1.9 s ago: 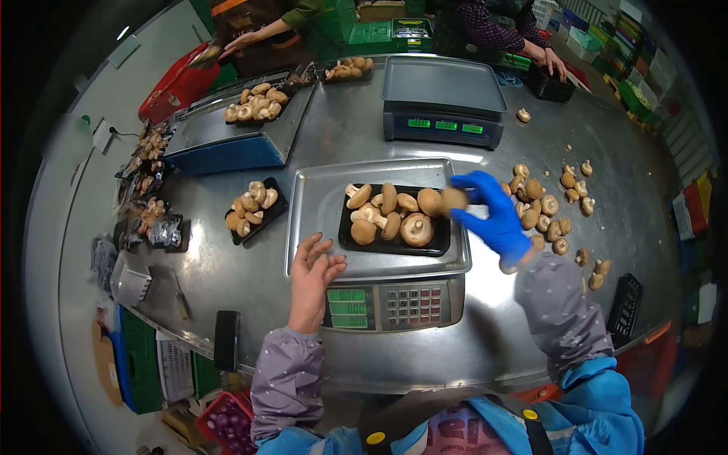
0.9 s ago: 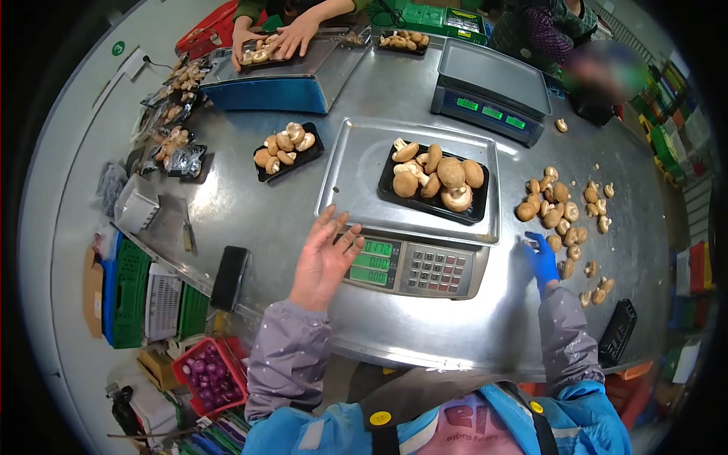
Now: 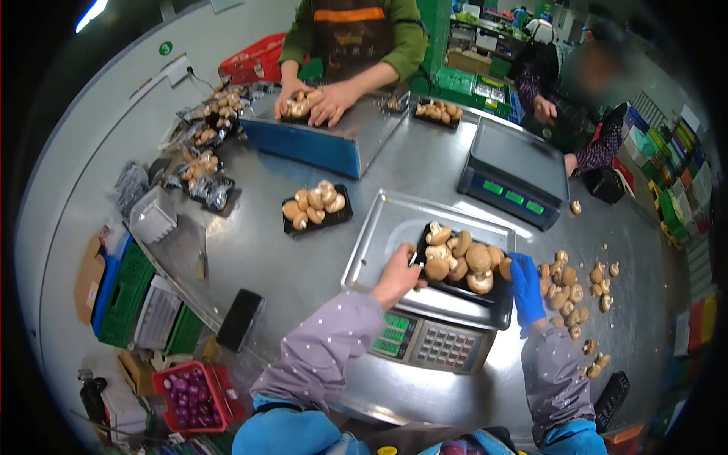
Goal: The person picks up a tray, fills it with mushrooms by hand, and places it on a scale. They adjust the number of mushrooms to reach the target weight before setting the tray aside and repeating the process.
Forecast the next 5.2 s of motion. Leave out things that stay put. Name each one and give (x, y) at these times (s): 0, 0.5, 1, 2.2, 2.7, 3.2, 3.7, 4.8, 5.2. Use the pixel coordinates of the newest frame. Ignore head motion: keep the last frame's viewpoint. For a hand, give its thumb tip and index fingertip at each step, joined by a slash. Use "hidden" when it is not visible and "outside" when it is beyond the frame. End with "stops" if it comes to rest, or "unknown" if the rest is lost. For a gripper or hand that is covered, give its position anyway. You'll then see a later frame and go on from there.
black tray filled with mushrooms: (461, 264) (365, 204) (315, 248) stops
black plastic tray: (611, 399) (611, 399) (611, 399) (611, 399) (611, 399) (611, 399) (611, 399) (609, 371) (549, 411)
round brown mushroom: (494, 256) (401, 188) (340, 229) hidden hidden hidden hidden hidden hidden
brown mushroom: (507, 268) (518, 291) (537, 348) (497, 418) (498, 419) (496, 419) (532, 397) (596, 381) (596, 381)
left hand: (415, 269)/(416, 252) (321, 229)/(317, 209) (290, 276)/(285, 260) (462, 325)/(469, 262) (464, 353)/(471, 310) (543, 338)/(561, 291) (478, 413)/(486, 401) (565, 411)/(558, 404) (524, 407)/(521, 409)
right hand: (512, 264)/(510, 260) (527, 287)/(522, 278) (545, 344)/(542, 338) (492, 419)/(501, 411) (496, 418)/(503, 412) (495, 417)/(502, 410) (534, 395)/(545, 384) (594, 413)/(597, 409) (537, 445)/(541, 442)

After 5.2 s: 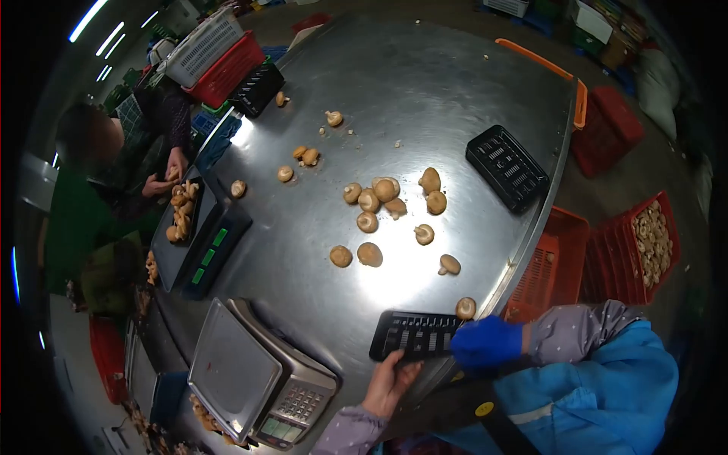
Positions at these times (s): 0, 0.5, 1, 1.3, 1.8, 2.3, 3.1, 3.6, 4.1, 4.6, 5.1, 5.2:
black plastic tray: (417, 337) (377, 292) (369, 283) (388, 299) (386, 331) (369, 347) (241, 373) stops
brown mushroom: (449, 265) (449, 265) (449, 265) (449, 265) (414, 271) hidden hidden hidden hidden hidden hidden hidden
handful of mushrooms: (377, 200) (377, 200) (356, 273) (411, 308) (394, 327) (376, 351) (238, 372) stops
large brown mushroom: hidden hidden (213, 290) (213, 290) (213, 290) (213, 290) (213, 290) (213, 290) (213, 290) (219, 286) (173, 331) (198, 381)
oval brown mushroom: hidden hidden hidden hidden (417, 363) (417, 363) (408, 375) (237, 393) (230, 403) stops
pair of brown mushrooms: hidden hidden hidden (322, 244) (322, 244) (322, 244) (322, 244) (322, 244) (322, 244) (304, 236) (280, 254) (236, 309)
left hand: (400, 352)/(407, 348) (358, 316)/(364, 310) (355, 301)/(356, 295) (379, 331)/(384, 322) (376, 365)/(383, 356) (356, 389)/(360, 374) (239, 412)/(240, 401) (232, 426)/(218, 416) (178, 382)/(168, 371) (220, 293)/(215, 276) (174, 344)/(166, 330) (196, 390)/(189, 375)
right hand: (460, 359)/(462, 351) (372, 174)/(377, 155) (351, 285)/(339, 263) (369, 265)/(359, 238) (415, 270)/(409, 256) (357, 351)/(345, 326) (379, 414)/(376, 410) (235, 418)/(215, 417) (344, 301)/(330, 270) (301, 258)/(290, 235) (271, 276)/(261, 253) (233, 332)/(212, 311)

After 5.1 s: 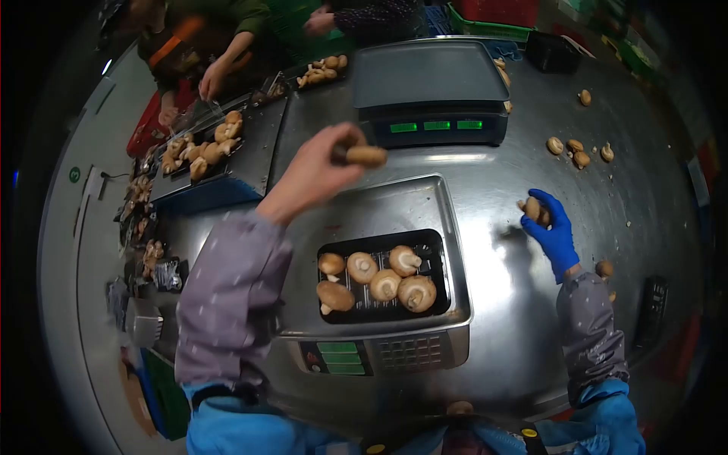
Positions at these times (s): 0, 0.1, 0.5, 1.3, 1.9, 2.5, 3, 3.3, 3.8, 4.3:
large brown mushroom: (365, 156) (340, 248) (337, 283) (339, 279) stops
mushroom with pale stem: (460, 409) (460, 409) (460, 409) (460, 409) (460, 409) (460, 409) (476, 411) (463, 390) (370, 337) (439, 396)
pair of brown mushrooms: (535, 210) (498, 224) (374, 267) (422, 245) (370, 255) (374, 264) stops
small brown mushroom: (604, 268) (604, 268) (604, 268) (604, 268) (604, 268) (604, 268) (601, 269) (566, 296) (558, 298) (388, 279)
left hand: (358, 173)/(360, 146) (335, 262)/(339, 231) (329, 293)/(325, 267) (332, 287)/(321, 254) (328, 295)/(316, 264) (399, 395)/(409, 383) (469, 424)/(482, 403) (463, 408)/(461, 382) (380, 356)/(354, 327) (442, 409)/(436, 385)
right hand: (522, 222)/(531, 195) (483, 246)/(490, 202) (377, 286)/(367, 253) (425, 242)/(419, 225) (366, 297)/(349, 273) (544, 318)/(546, 304) (597, 290)/(608, 266) (557, 299)/(565, 276) (548, 298)/(553, 280) (375, 291)/(374, 241)

